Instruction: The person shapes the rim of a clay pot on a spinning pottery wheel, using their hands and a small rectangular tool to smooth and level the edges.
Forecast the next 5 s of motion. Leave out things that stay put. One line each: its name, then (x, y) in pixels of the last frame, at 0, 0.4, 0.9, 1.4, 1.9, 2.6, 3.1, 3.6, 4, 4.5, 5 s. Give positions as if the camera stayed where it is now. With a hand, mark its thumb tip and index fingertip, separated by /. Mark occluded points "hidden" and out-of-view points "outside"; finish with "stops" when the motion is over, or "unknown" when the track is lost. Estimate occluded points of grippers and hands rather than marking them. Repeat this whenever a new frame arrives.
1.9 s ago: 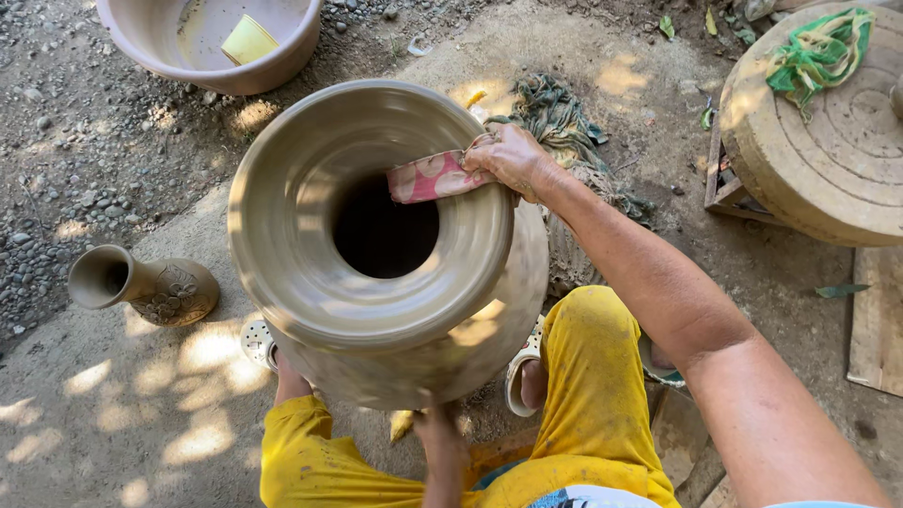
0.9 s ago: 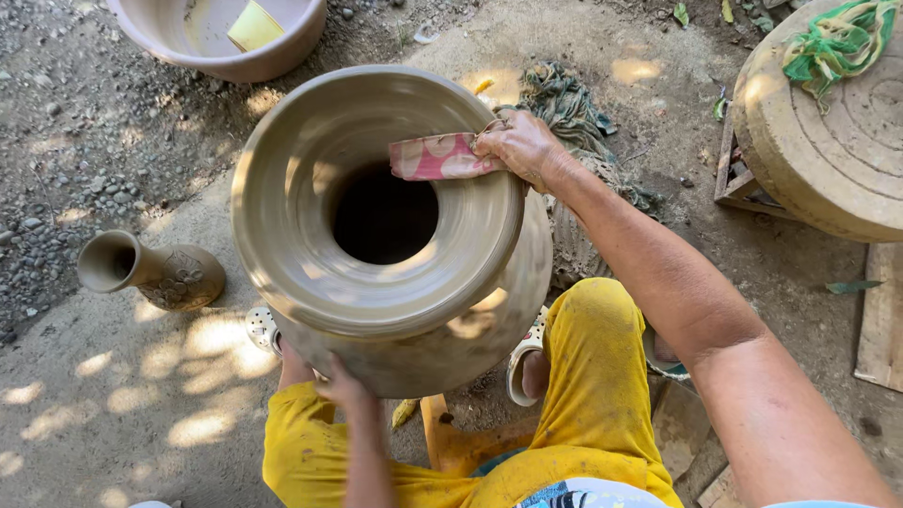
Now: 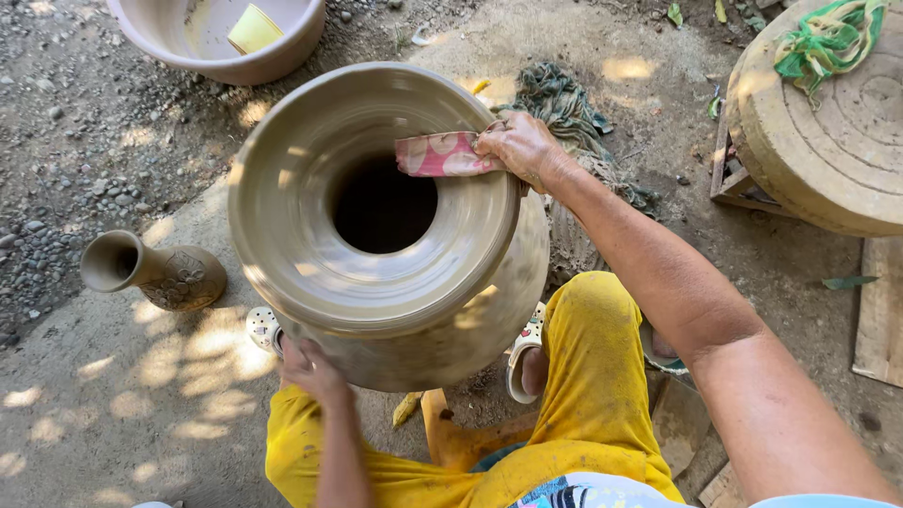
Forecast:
pink patterned cloth strip: (446, 155) (440, 145) (441, 145) (448, 146) (446, 152) (443, 146) (453, 141) stops
clay-stained pottery wheel: (408, 260) (402, 256) (406, 257) (407, 257) (403, 266) (406, 266) (402, 266) (402, 259) (397, 264) stops
left hand: (307, 342)/(283, 357) (376, 369)/(369, 368) (341, 360)/(332, 363) (288, 335)/(285, 332) (267, 344)/(270, 338) (520, 395)/(512, 378) (388, 363)/(385, 350) (449, 376)/(444, 388) (521, 411)/(511, 385) (324, 329)/(319, 322) (404, 372)/(366, 378)
right hand: (478, 146)/(484, 140) (478, 142)/(484, 134) (477, 141)/(483, 133) (479, 145)/(485, 141) (486, 146)/(496, 143) (482, 146)/(492, 136) (491, 142)/(496, 137) (498, 140)/(503, 130) stops

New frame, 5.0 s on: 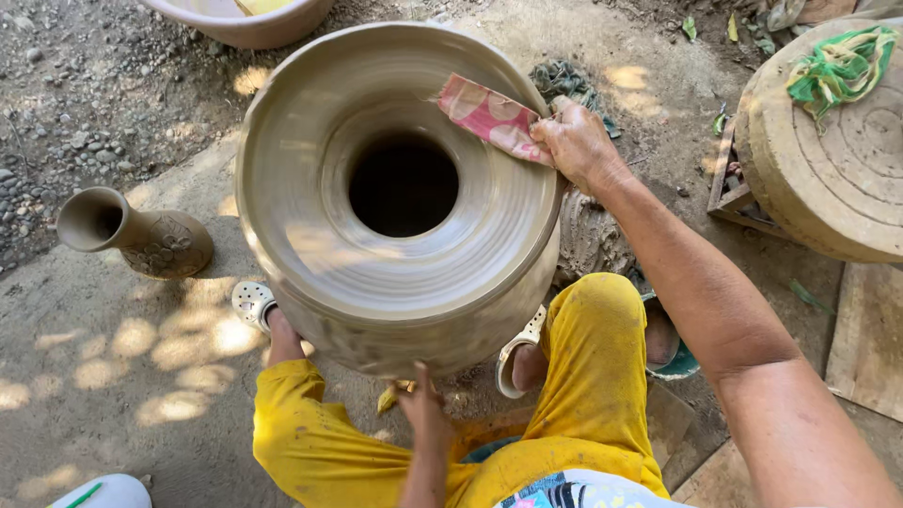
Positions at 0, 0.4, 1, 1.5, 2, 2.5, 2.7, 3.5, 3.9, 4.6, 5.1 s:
pink patterned cloth strip: (494, 120) (495, 118) (497, 126) (496, 129) (493, 125) (492, 127) (493, 130) (487, 135) (492, 127) (572, 101) (584, 109)
wide-rimmed clay pot: (401, 178) (397, 176) (403, 172) (402, 176) (401, 174) (402, 172) (402, 173) (401, 163) (410, 147) (458, 125) (463, 135)
clay-stained pottery wheel: (412, 244) (409, 244) (417, 241) (417, 241) (417, 241) (417, 241) (417, 241) (411, 232) (418, 217) stops
left hand: (406, 358)/(364, 362) (330, 347)/(317, 349) (515, 389)/(505, 372) (513, 388)/(503, 372) (512, 388)/(503, 372) (512, 388)/(502, 373) (512, 393)/(502, 375) (410, 335)/(381, 357) (505, 358)/(495, 345) (548, 334)/(529, 323) (535, 361)/(518, 344)
right hand: (537, 127)/(540, 124) (536, 124)/(535, 120) (533, 109)/(533, 121) (539, 136)/(540, 130) (540, 134)/(538, 119) (539, 136)/(538, 125) (537, 137)/(537, 127) (535, 139)/(535, 130) (553, 128)/(555, 130) (679, 80)/(657, 96) (669, 106)/(655, 87)

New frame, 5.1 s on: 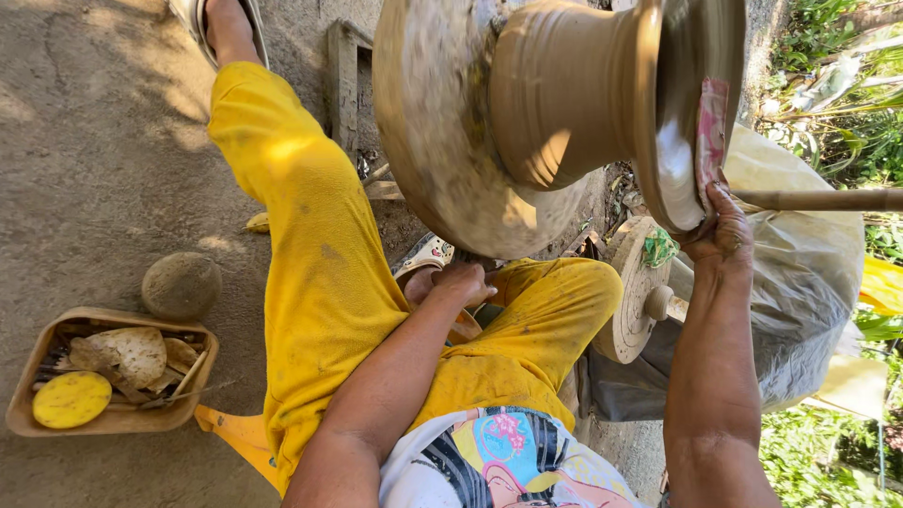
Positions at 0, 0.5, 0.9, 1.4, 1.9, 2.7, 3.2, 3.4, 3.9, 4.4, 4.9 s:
pink patterned cloth strip: (711, 141) (699, 162) (733, 271) (686, 322) (546, 371) (535, 364) stops
orange rectangular tool: hidden hidden hidden hidden hidden hidden (570, 367) (577, 378) (644, 204) (613, 183) (602, 162)
wide-rimmed clay pot: (621, 96) (614, 91) (589, 73) stops
left hand: (496, 293)/(475, 278) (490, 297)/(469, 286) (438, 305)/(427, 283) (423, 297)/(406, 277) (447, 309)/(432, 291) (447, 322)/(436, 297) (451, 321)/(443, 295) (449, 319)/(439, 292) (453, 318)/(444, 291) (451, 322)/(440, 294) (451, 325)/(438, 297)
right hand: (712, 183)/(703, 171) (713, 202)/(700, 199) (749, 292)/(749, 291) (666, 340)/(673, 339) (537, 396)/(530, 395) (485, 337)/(483, 338) (560, 361)/(570, 355) (570, 372)/(573, 363) (643, 208)/(651, 207) (609, 189)/(615, 182) (595, 167)/(599, 157)

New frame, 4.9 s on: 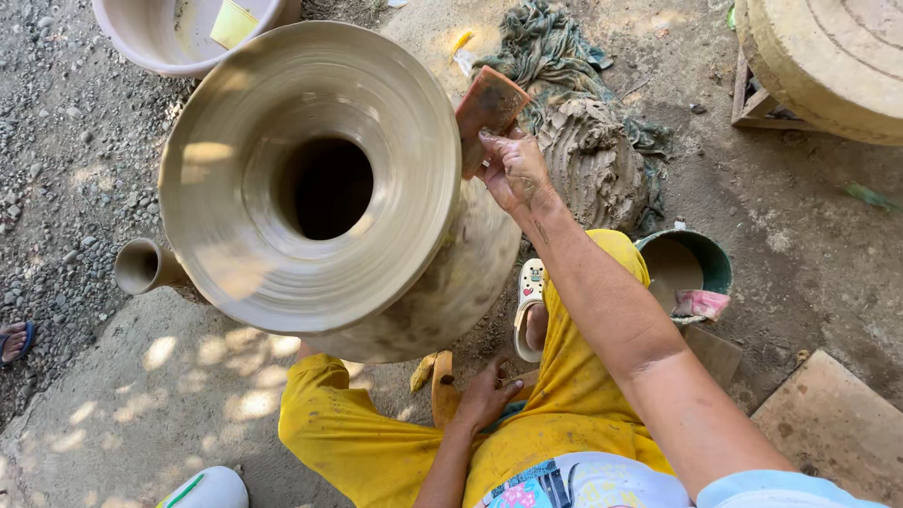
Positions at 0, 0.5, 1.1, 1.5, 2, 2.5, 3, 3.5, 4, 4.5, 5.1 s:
right hand: (485, 134)/(482, 116) (475, 140)/(473, 120) (473, 139)/(471, 115) (469, 142)/(469, 120) (471, 142)/(470, 121) (469, 139)/(470, 114) (464, 141)/(465, 113) (464, 139)/(465, 115) stops

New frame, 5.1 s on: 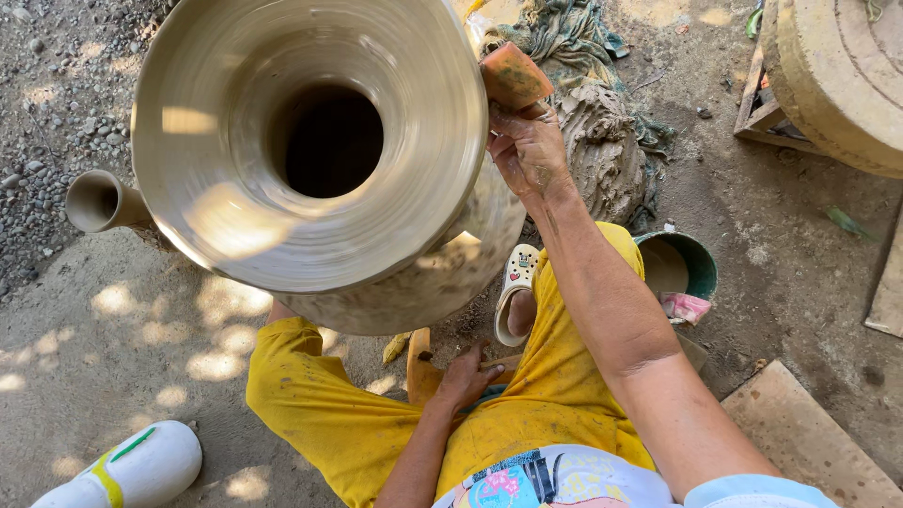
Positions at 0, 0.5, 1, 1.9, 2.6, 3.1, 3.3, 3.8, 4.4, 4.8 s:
orange rectangular tool: (514, 79) (520, 77) (514, 82) (515, 80) (684, 177) hidden hidden hidden hidden hidden
wide-rimmed clay pot: (317, 137) (315, 143) (306, 141) (300, 136) (307, 158) (307, 158) (307, 158) (354, 145) (359, 136) (372, 120)
left hand: (502, 368)/(487, 340) (503, 365)/(486, 335) (503, 366)/(485, 334) (502, 364)/(484, 335) (512, 359)/(492, 327) (546, 331)/(523, 303) (555, 326)/(529, 293) (553, 314)/(528, 272) (549, 311)/(525, 271) (557, 319)/(532, 275)
right hand: (491, 111)/(496, 79) (491, 113)/(497, 81) (487, 114)/(496, 80) (488, 113)/(496, 78) (688, 172)/(681, 163) (757, 213)/(751, 196) (775, 89)/(775, 70) (557, 57)/(545, 63) (546, 83)/(530, 75) (531, 99)/(517, 88)

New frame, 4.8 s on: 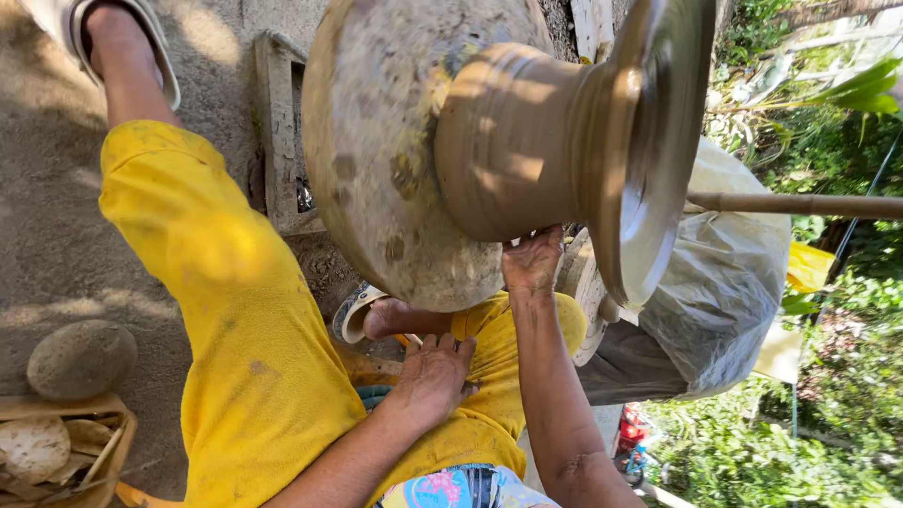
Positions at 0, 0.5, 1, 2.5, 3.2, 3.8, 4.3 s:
wide-rimmed clay pot: (578, 141) (609, 137) (609, 137) (607, 154) (626, 163) (655, 176) (635, 171)
clay-stained pottery wheel: (430, 144) (430, 144) (430, 144) (469, 174) (453, 159) (490, 172) (442, 149)
left hand: (472, 393)/(467, 340) (438, 369)/(429, 322) (418, 385)/(420, 337) (335, 123)/(328, 125) (439, 280)/(385, 261) (428, 265)/(413, 243) (363, 211)/(286, 222)
right hand: (560, 219)/(546, 200) (519, 256)/(527, 230) (654, 364)/(664, 363) (625, 248)/(596, 204) (632, 253)/(604, 207) (657, 265)/(628, 221) (656, 268)/(615, 221)

